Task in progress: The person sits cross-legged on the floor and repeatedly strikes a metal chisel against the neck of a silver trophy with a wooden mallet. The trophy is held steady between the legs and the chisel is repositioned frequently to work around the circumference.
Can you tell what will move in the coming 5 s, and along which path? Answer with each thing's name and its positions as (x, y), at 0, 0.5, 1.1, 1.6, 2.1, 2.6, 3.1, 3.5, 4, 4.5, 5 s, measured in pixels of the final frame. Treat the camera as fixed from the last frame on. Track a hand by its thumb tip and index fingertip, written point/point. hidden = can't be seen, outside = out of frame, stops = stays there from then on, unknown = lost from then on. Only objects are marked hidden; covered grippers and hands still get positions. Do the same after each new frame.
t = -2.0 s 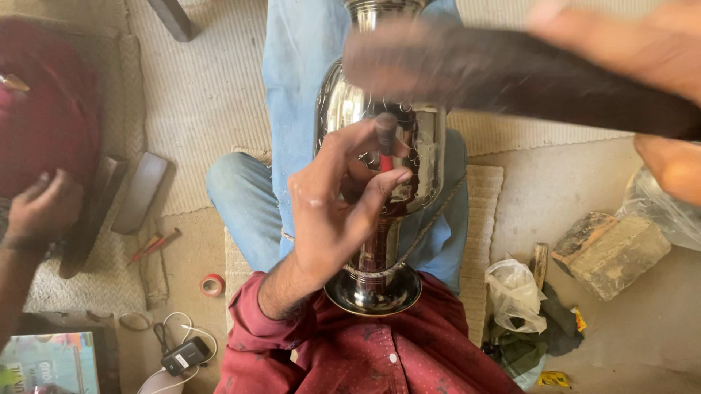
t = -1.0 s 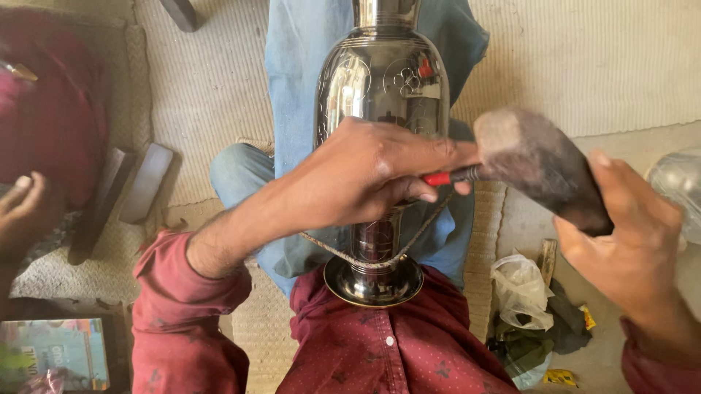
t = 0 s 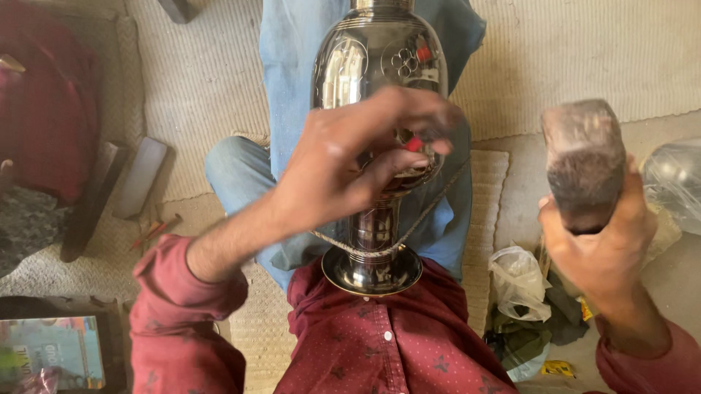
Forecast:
dark wooden mallet: (584, 166) (566, 53) (586, 66) (627, 107) (605, 245) (559, 276) (519, 253) (487, 270) (524, 231) (512, 198) (576, 251)
metal chisel with red band: (422, 138) (378, 121) (416, 127) (438, 141) (454, 195) (433, 223) (429, 230) (419, 248) (439, 210) (433, 188) (434, 209)
left hand: (420, 163)/(444, 117) (395, 138)/(361, 92) (411, 141)/(415, 101) (418, 161)/(445, 115) (402, 187)/(481, 180) (411, 224)/(473, 229) (407, 235)/(465, 234) (396, 247)/(449, 262) (411, 211)/(476, 206) (413, 211)/(456, 173) (409, 223)/(470, 204)
right hand: (558, 195)/(624, 164) (622, 115)/(617, 41) (605, 132)/(603, 66) (592, 174)/(605, 128) (538, 221)/(587, 207) (492, 240)/(521, 242) (474, 247)/(534, 254) (476, 256)/(515, 269) (481, 244)/(536, 240) (449, 232)/(485, 213) (533, 239)/(571, 238)

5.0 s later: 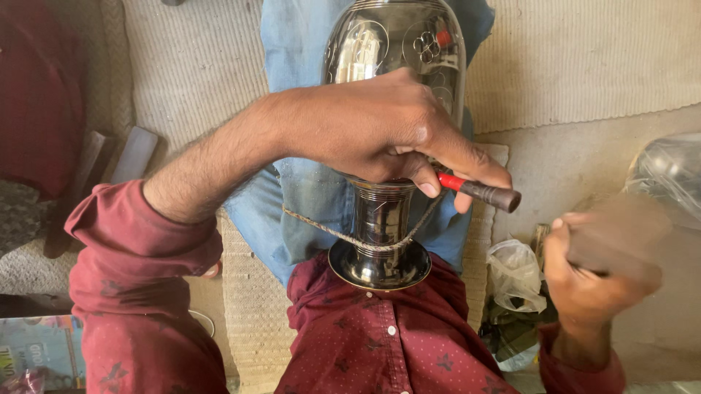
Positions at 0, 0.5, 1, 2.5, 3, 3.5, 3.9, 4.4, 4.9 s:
dark wooden mallet: (616, 241) (586, 126) (655, 68) (532, 104) (663, 233) (633, 276) (551, 239) (478, 242) (479, 235)
metal chisel with red band: (469, 188) (445, 145) (417, 136) (399, 152) (450, 177) (452, 205) (438, 270) (418, 354) (323, 226)
left hand: (435, 206)/(516, 181) (430, 167)/(466, 114) (405, 148)/(424, 100) (402, 158)/(391, 123) (430, 190)/(473, 161) (408, 193)/(489, 200) (342, 386)/(386, 364) (391, 368)/(406, 371) (334, 223)/(306, 221)
right hand: (562, 227)/(612, 225) (605, 188)/(635, 180) (631, 134)/(641, 122) (614, 144)/(596, 123) (612, 205)/(626, 210) (549, 221)/(584, 224) (459, 251)/(516, 214) (407, 279)/(445, 217) (410, 279)/(441, 216)

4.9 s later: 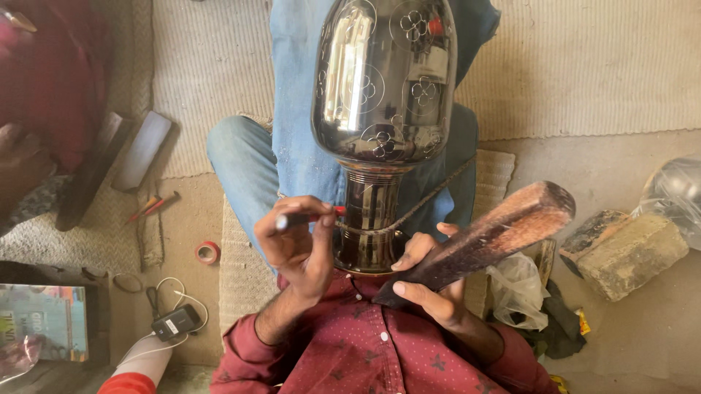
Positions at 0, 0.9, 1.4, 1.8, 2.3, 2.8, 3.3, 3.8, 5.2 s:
dark wooden mallet: (480, 243) (547, 209) (611, 254) (500, 189) (455, 162) (488, 145) (509, 193) (518, 213) (451, 137)
metal chisel with red band: (312, 216) (402, 197) (418, 204) (411, 207) (357, 196) (365, 192) (417, 200) (420, 211) (353, 198)
left hand: (325, 215)/(293, 208) (392, 208)/(410, 173) (400, 218)/(437, 185) (389, 214)/(423, 181) (370, 203)/(348, 179) (378, 203)/(362, 175) (401, 219)/(435, 187) (388, 219)/(439, 192) (367, 210)/(352, 183)
right hand: (402, 284)/(440, 219) (445, 233)/(484, 202) (548, 250)/(644, 233) (539, 218)/(546, 181) (563, 193)/(495, 139) (584, 190)/(544, 115) (533, 225)/(551, 180) (537, 233)/(566, 217) (545, 184)/(491, 126)

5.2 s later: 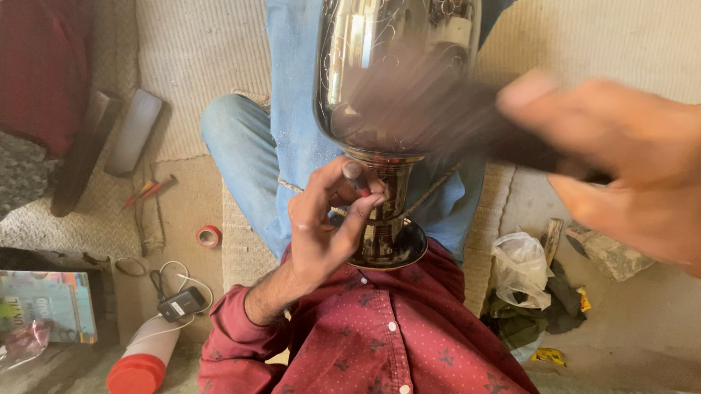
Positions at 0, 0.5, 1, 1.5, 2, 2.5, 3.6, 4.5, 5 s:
dark wooden mallet: (466, 118) (445, 155) (476, 104) (445, 136) (489, 105) (503, 175) (603, 293) (573, 286) (621, 277)
metal chisel with red band: (358, 183) (355, 183) (353, 184) (370, 180) (389, 180) (415, 187) (440, 247) (453, 194) (463, 219)
left hand: (372, 195)/(356, 167) (368, 200)/(328, 180) (376, 196)/(348, 173) (380, 190)/(364, 165) (388, 194)/(388, 155) (400, 203)/(438, 156) (388, 237)/(476, 243) (427, 207)/(474, 177) (418, 207)/(487, 200)
right hand: (566, 169)/(513, 108) (587, 170)/(476, 122) (557, 139)/(495, 49) (558, 173)/(491, 112) (556, 175)/(528, 96) (537, 216)/(563, 157) (520, 260)/(573, 249) (447, 229)/(483, 206) (528, 266)/(634, 259)

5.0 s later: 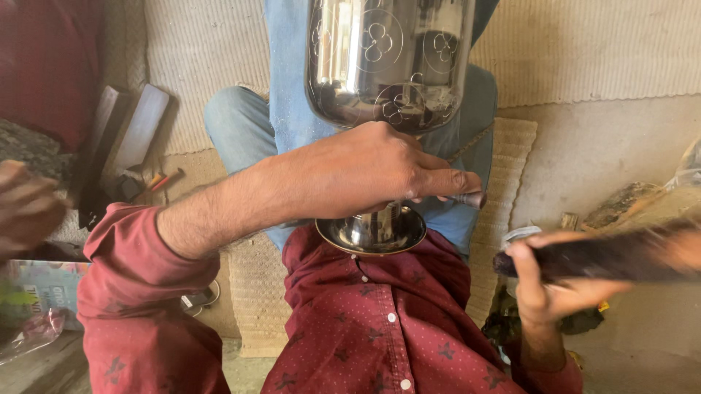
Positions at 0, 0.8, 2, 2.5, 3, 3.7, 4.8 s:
dark wooden mallet: (613, 257) (625, 252) (634, 123) (471, 120) (458, 101) (464, 68) (446, 135)
metal chisel with red band: (458, 198) (450, 189) (407, 161) (369, 157) (350, 160) (343, 168) hidden
left hand: (417, 187)/(479, 180) (398, 187)/(471, 168) (377, 172)/(411, 137) (376, 165)/(368, 132) (374, 173)/(342, 150) (376, 179)/(333, 157) (370, 184)/(338, 166)
right hand: (525, 249)/(626, 241) (572, 240)/(687, 248) (540, 193)/(579, 137) (572, 156)/(546, 109) (573, 124)/(496, 51) (604, 140)/(596, 20) (571, 150)/(474, 110)

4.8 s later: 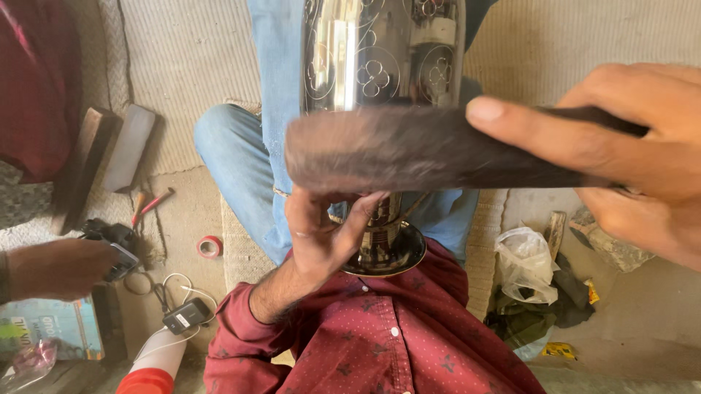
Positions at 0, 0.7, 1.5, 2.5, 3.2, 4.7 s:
dark wooden mallet: (455, 148) (502, 123) (613, 114) (567, 179) (516, 194) hidden
metal chisel with red band: hidden (386, 180) (394, 168) (429, 189) (432, 202) (272, 183)
left hand: (374, 197)/(342, 181) (384, 193)/(384, 167) (379, 188)/(396, 146) (393, 208)/(439, 168) (392, 212)/(442, 185) (292, 186)/(266, 168)
right hand: (583, 160)/(486, 124) (575, 174)/(538, 110) (566, 172)/(575, 170) (532, 206)/(582, 171) (523, 222)/(545, 194) (470, 225)/(485, 198)

